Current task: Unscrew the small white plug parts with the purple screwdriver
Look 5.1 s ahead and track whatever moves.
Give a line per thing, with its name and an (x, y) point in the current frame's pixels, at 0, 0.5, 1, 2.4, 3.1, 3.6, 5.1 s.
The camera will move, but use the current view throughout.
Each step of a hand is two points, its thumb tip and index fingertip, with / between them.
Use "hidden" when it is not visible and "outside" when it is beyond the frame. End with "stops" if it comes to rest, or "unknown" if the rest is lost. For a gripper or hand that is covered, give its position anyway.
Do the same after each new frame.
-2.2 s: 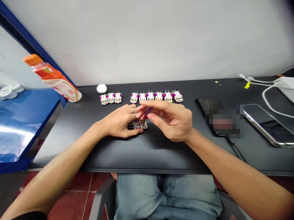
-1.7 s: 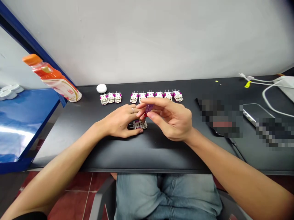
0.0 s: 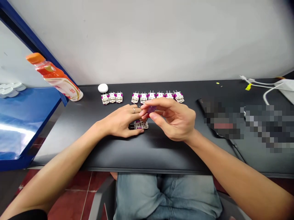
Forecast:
purple screwdriver: (149, 112) (149, 114) (149, 113) (149, 113) (153, 109) (150, 111) (157, 104)
left hand: (143, 129)/(143, 123) (144, 129)/(143, 124) (143, 129)/(143, 123) (144, 129)/(144, 123) (145, 127)/(144, 125) (143, 127)/(143, 126) (135, 132)/(139, 121)
right hand: (150, 115)/(144, 103) (150, 117)/(144, 108) (150, 117)/(144, 106) (148, 117)/(141, 102) (153, 112)/(149, 99) (151, 115)/(146, 106) (158, 104)/(156, 93)

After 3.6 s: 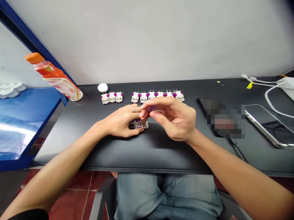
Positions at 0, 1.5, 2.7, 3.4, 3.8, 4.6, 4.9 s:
purple screwdriver: (149, 111) (156, 104) (159, 102) (164, 97) (153, 106) (146, 114) (149, 113)
white and purple plug part: (141, 124) (134, 124) (127, 97) stops
white and purple plug part: (135, 97) (135, 97) (135, 97) (138, 114) (140, 124) (142, 126) (142, 126)
left hand: (142, 127)/(142, 126) (134, 132)/(138, 121) (128, 103)/(132, 91) (139, 119)/(139, 112) (139, 130)/(140, 121) (142, 129)/(140, 124) (141, 128)/(138, 123)
right hand: (150, 115)/(145, 106) (157, 104)/(155, 93) (157, 103)/(154, 91) (164, 96)/(162, 84) (152, 107)/(151, 95) (143, 112)/(142, 103) (146, 116)/(137, 106)

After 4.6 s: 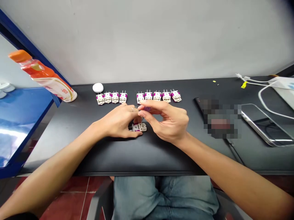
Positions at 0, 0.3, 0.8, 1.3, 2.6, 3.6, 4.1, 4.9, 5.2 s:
purple screwdriver: (143, 116) (145, 115) (143, 115) (145, 111) (145, 110) (145, 112) stops
right hand: (140, 114)/(139, 104) (142, 118)/(132, 108) (141, 116)/(135, 108) (145, 113)/(135, 102) (144, 113)/(137, 99) (145, 112)/(138, 101) (146, 112)/(139, 104) (145, 112)/(142, 101) (145, 114)/(140, 108)

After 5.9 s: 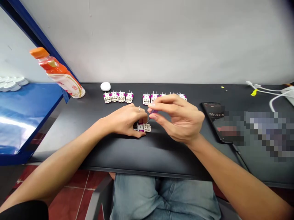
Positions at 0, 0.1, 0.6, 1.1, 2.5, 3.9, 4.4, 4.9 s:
purple screwdriver: (152, 114) (152, 115) (152, 114) (154, 113) (153, 113) (153, 112) (153, 112) (156, 109)
left hand: (142, 131)/(142, 125) (142, 131)/(142, 125) (142, 131)/(142, 125) (142, 131)/(142, 125) (142, 132)/(142, 125) (146, 126)/(144, 124) (141, 124)/(143, 125) (143, 123)/(142, 125)
right hand: (151, 115)/(146, 109) (152, 114)/(147, 108) (153, 113)/(146, 102) (155, 112)/(145, 104) (153, 113)/(150, 103) (155, 112)/(151, 99) (151, 115)/(150, 103) (159, 109)/(158, 96)

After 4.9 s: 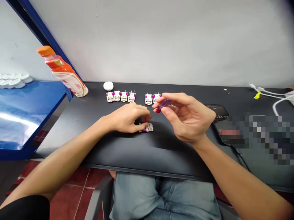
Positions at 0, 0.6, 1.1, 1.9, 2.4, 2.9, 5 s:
purple screwdriver: (159, 109) (158, 113) (155, 116) (155, 121) (153, 116) (154, 119) hidden
left hand: (145, 123)/(144, 125) (140, 110)/(145, 110) (144, 130)/(144, 125) (142, 130)/(142, 125) stops
right hand: (162, 109)/(162, 96) (160, 113)/(158, 100) (155, 117)/(153, 106) (152, 121)/(147, 112) (152, 120)/(151, 108) (152, 123)/(146, 109) unknown

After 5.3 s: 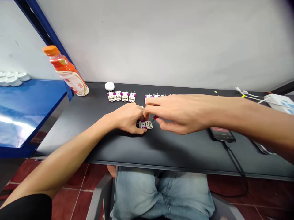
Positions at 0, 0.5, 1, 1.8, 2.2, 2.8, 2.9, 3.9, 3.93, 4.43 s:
purple screwdriver: (155, 118) (155, 118) (154, 118) (161, 117) (163, 117) (161, 118) (163, 118) (167, 134) (166, 133) (165, 118)
right hand: (154, 120)/(153, 121) (156, 119)/(154, 122) (153, 117)/(159, 122) (164, 115)/(165, 121) (164, 118)/(161, 122) (156, 117)/(160, 122) (157, 117)/(161, 122) (155, 117)/(150, 119) (155, 116)/(149, 118) (160, 97)/(146, 98)

